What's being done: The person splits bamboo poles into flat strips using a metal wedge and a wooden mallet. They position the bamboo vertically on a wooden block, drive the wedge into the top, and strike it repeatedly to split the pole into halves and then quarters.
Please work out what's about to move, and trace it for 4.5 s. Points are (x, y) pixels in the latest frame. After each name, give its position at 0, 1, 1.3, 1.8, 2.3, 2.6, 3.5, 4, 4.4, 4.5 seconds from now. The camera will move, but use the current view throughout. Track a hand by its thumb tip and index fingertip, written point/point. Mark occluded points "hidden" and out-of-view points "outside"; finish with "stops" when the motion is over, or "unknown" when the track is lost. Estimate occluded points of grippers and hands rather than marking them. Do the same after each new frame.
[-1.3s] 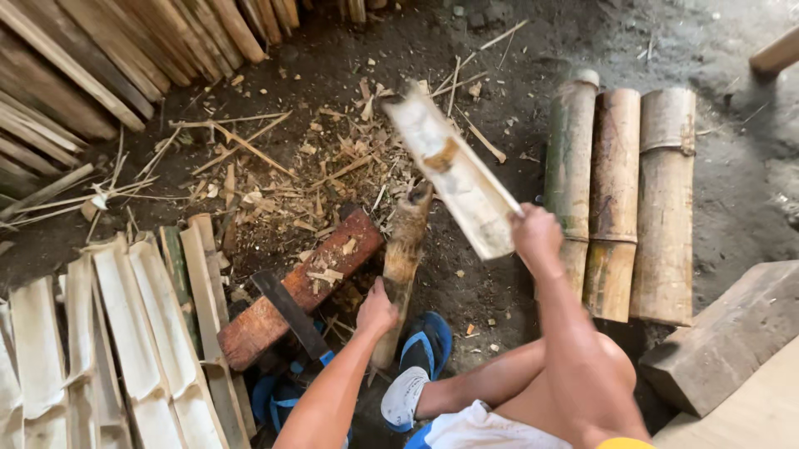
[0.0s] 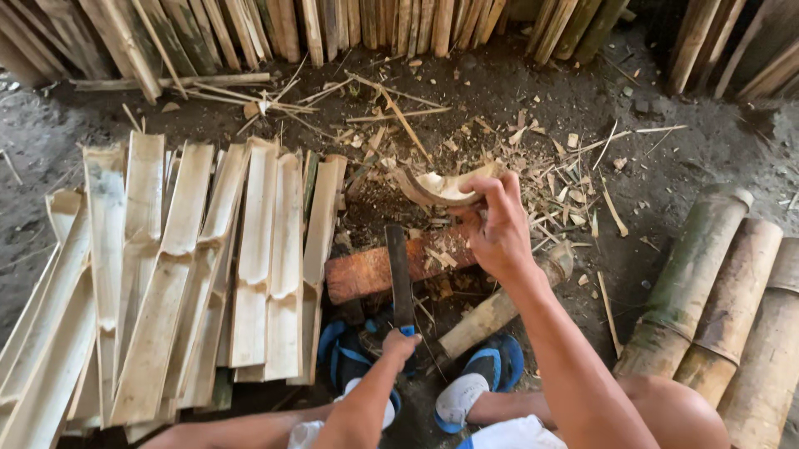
machete with blue handle: (399, 282) (396, 207) (445, 215) (477, 231) (482, 224) (484, 220) (486, 204) (441, 240) (428, 225) (419, 240)
worn wooden club mallet: (502, 306) (502, 306) (502, 306) (502, 306) (502, 306) (509, 301) outside (496, 183) (563, 111) (440, 168)
half-round bamboo section: (439, 190) (466, 178) (467, 185) (463, 178) (467, 176) (466, 172) (467, 166) (447, 183) (454, 147) (469, 114)
left hand: (422, 335)/(407, 333) (394, 291)/(412, 281) (432, 306)/(450, 300) (456, 319)/(470, 319) (449, 315)/(461, 317) (451, 312)/(467, 316) (466, 289)/(483, 293) (429, 282)/(426, 287) (417, 267)/(412, 262) (413, 262)/(411, 257)
right hand: (466, 205)/(469, 186) (522, 154)/(527, 151) (526, 141)/(507, 140) (512, 133)/(512, 138) (538, 190)/(565, 169) (486, 291)/(513, 302) (779, 158)/outside (517, 268)/(565, 171) (549, 166)/(558, 157) (478, 256)/(505, 191)

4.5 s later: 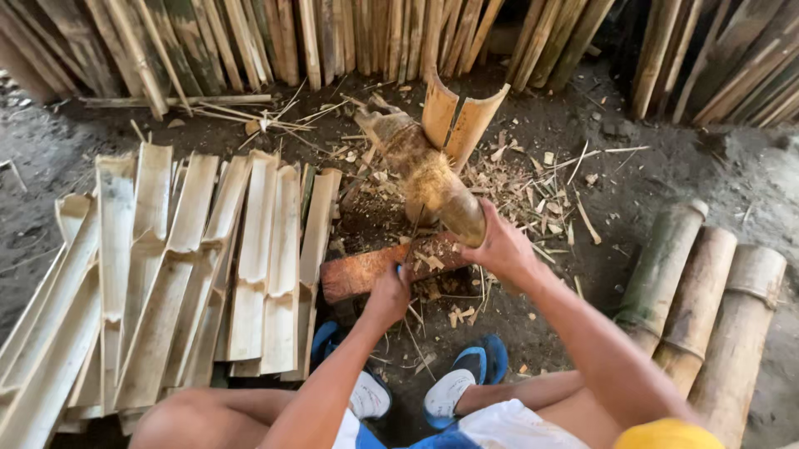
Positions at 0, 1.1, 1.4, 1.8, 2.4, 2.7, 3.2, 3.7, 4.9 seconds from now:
machete with blue handle: (409, 247) (383, 263) (373, 266) (379, 262) (404, 258) (401, 270) (403, 270) (422, 271) (395, 280)
worn wooden club mallet: (428, 178) (429, 198) (573, 107) (416, 218) (489, 298) (515, 311) stops
half-round bamboo section: (452, 137) (458, 135) (434, 160) (456, 131) (469, 164) (472, 183) (478, 196) (481, 199) (405, 305)
left hand: (404, 267)/(402, 264) (387, 277)/(379, 265) (375, 283)/(365, 271) (375, 297)/(367, 288) (384, 310)/(372, 302) (376, 322)/(365, 308) (392, 325)/(382, 324) (394, 324)/(380, 318) (358, 296)/(401, 292)
right hand: (462, 259)/(484, 202) (441, 258)/(470, 218) (506, 183)/(553, 143) (431, 286)/(459, 247) (472, 306)/(506, 307) (534, 178)/(589, 148) (517, 172)/(540, 190) (531, 187)/(542, 205) (471, 329)/(476, 323)

